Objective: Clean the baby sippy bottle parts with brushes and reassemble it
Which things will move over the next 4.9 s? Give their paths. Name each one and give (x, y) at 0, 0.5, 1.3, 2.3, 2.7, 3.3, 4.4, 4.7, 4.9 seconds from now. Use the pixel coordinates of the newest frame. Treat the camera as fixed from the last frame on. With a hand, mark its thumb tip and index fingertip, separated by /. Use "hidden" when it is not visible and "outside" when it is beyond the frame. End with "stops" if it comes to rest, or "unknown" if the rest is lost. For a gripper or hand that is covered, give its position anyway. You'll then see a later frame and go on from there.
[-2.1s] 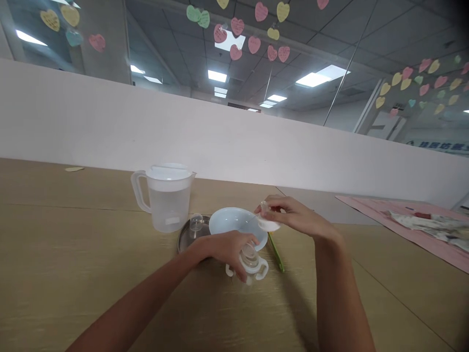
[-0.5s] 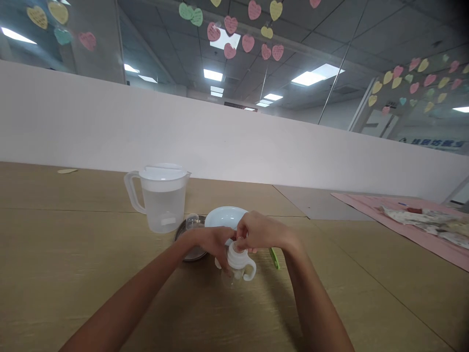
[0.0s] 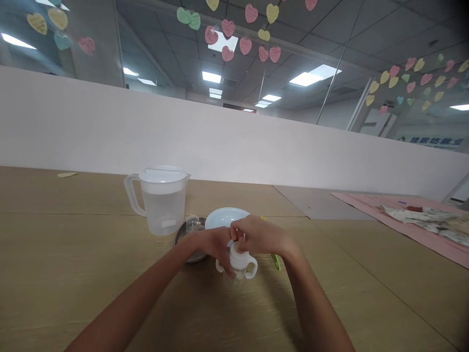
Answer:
clear dome bottle cap: (193, 225) (193, 225) (215, 204) (243, 245) (238, 244) (238, 246) (242, 234) (237, 233) (237, 233)
left hand: (232, 279)/(242, 253) (240, 286)/(247, 258) (211, 209)/(214, 202) (239, 253)/(238, 249) (237, 275)/(229, 246) (237, 275)/(230, 243) (239, 276)/(233, 244) (238, 274)/(233, 243) (232, 272)/(232, 244)
right hand: (244, 248)/(238, 244) (245, 248)/(239, 238) (236, 226)/(235, 201) (245, 263)/(238, 240) (230, 256)/(232, 234) (234, 255)/(236, 237) (248, 237)/(242, 227) (256, 235)/(244, 231) (232, 264)/(233, 246)

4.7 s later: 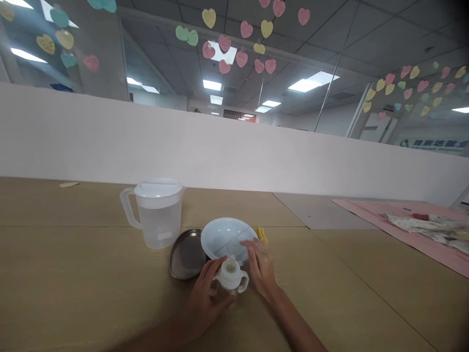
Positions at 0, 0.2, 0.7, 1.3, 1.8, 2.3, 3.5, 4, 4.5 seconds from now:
white screw collar ring: (230, 274) (226, 274) (231, 274) (229, 269) (226, 269) (230, 206) (207, 196) (231, 216) (241, 216)
silicone bottle nipple: (231, 264) (228, 265) (233, 264) (229, 260) (225, 268) (227, 199) (200, 204) (225, 225) hidden
left hand: (231, 293)/(228, 258) (225, 291)/(226, 261) (232, 305)/(229, 263) (229, 297)/(217, 256) (230, 296)/(224, 256) (231, 234)/(217, 206) (216, 209)/(203, 199) (235, 227)/(228, 217) (236, 214)/(232, 222)
right hand: (250, 250)/(239, 246) (226, 282)/(227, 262) (228, 282)/(234, 254) (243, 264)/(241, 242) (226, 283)/(225, 258) (228, 208)/(226, 206) (242, 229)/(241, 234) (235, 203)/(220, 212) (240, 202)/(234, 213)

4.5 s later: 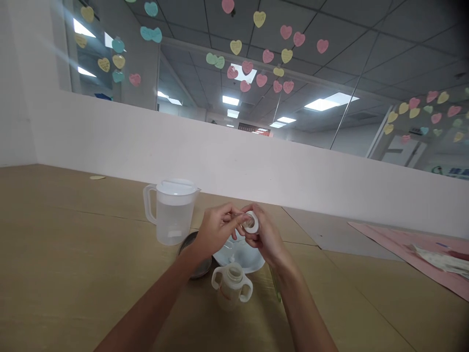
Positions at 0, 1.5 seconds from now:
white screw collar ring: (251, 222) (242, 257)

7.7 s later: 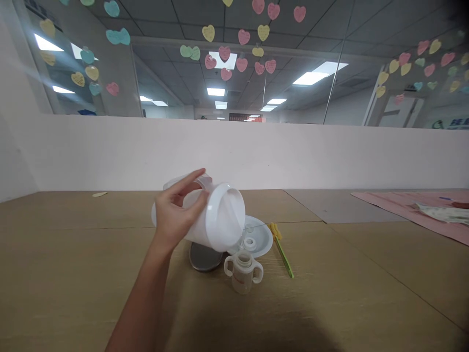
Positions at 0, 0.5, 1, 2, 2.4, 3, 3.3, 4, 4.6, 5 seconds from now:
weighted bottle straw: hidden hidden hidden hidden hidden (241, 220) (247, 211) (237, 204) (232, 208) (231, 207)
translucent plastic pitcher: (205, 215) (168, 222) stops
yellow sponge brush with green handle: (281, 248) (281, 248) (281, 248) (281, 228) (275, 226) (281, 222) (264, 223) (271, 222) (259, 229) (258, 231)
left hand: (209, 193)/(203, 171) (141, 198)/(132, 194) (139, 202)/(136, 199) (252, 237)/(244, 248) (245, 232)/(245, 233) (242, 220)/(244, 221) (246, 213)/(247, 213) (238, 202)/(240, 208) (233, 199)/(236, 201) (233, 198)/(235, 201)

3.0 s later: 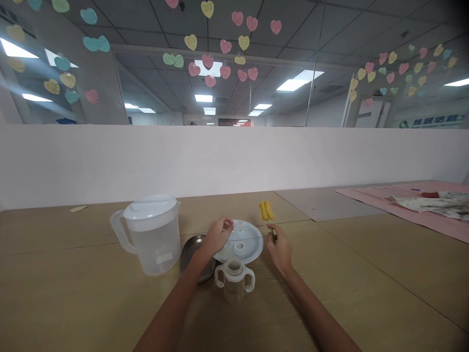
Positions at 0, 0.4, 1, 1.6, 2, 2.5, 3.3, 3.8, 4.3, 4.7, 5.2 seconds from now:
clear dome bottle cap: hidden hidden hidden hidden hidden hidden (223, 228) (230, 225) (239, 229) (239, 228) (201, 239)
weighted bottle straw: (231, 227) (236, 217) (226, 210) (220, 215) (218, 214) hidden hidden hidden (190, 274) stops
yellow sponge brush with green handle: (271, 225) (254, 228) (261, 226) (250, 235) (249, 237) (255, 230) (253, 229) (256, 237) (262, 239) (262, 241) (266, 231)
left hand: (232, 226)/(234, 228) (235, 219)/(236, 219) (226, 209)/(229, 215) (221, 206)/(224, 208) (220, 205)/(223, 207) (194, 244)/(197, 245) (225, 233)/(222, 226) (230, 231)/(237, 212) (242, 239)/(247, 223) (239, 238)/(245, 222) (198, 239)/(209, 224)
right hand: (269, 233)/(267, 226) (257, 239)/(254, 230) (262, 237)/(260, 226) (261, 242)/(249, 234) (263, 245)/(249, 236) (266, 240)/(254, 231) (264, 240)/(253, 230) (261, 243)/(257, 235) (261, 242)/(263, 248) (259, 245)/(260, 249) (266, 234)/(269, 238)

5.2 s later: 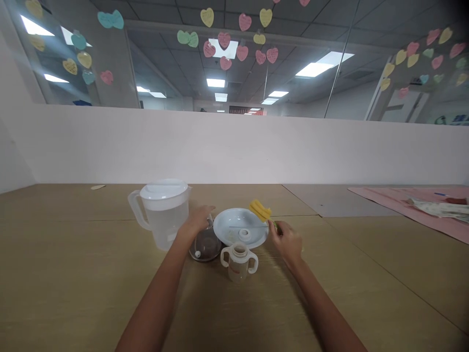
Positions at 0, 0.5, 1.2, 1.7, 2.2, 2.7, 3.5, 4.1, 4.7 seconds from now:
white screw collar ring: (245, 234) (245, 234) (245, 234) (245, 234) (245, 234) (221, 230) (246, 229) (246, 229) hidden
silicone bottle nipple: hidden hidden (221, 223) (201, 234) hidden hidden hidden hidden hidden
yellow sponge brush with green handle: (271, 221) (268, 222) (264, 226) (262, 225) (267, 226) (251, 234) (260, 222) (266, 225) (258, 233)
left hand: (205, 222)/(216, 210) (223, 223)/(231, 219) (218, 222)/(221, 218) (202, 241)/(208, 234) (203, 247)/(211, 235) (210, 245)/(214, 232) (212, 255)/(222, 239) stops
right hand: (271, 223)/(273, 227) (268, 225)/(270, 229) (264, 228)/(265, 230) (275, 230)/(265, 223) (275, 230)/(266, 225) (260, 235)/(253, 235) (270, 228)/(264, 223) (274, 229)/(268, 226) (268, 233)/(260, 233)

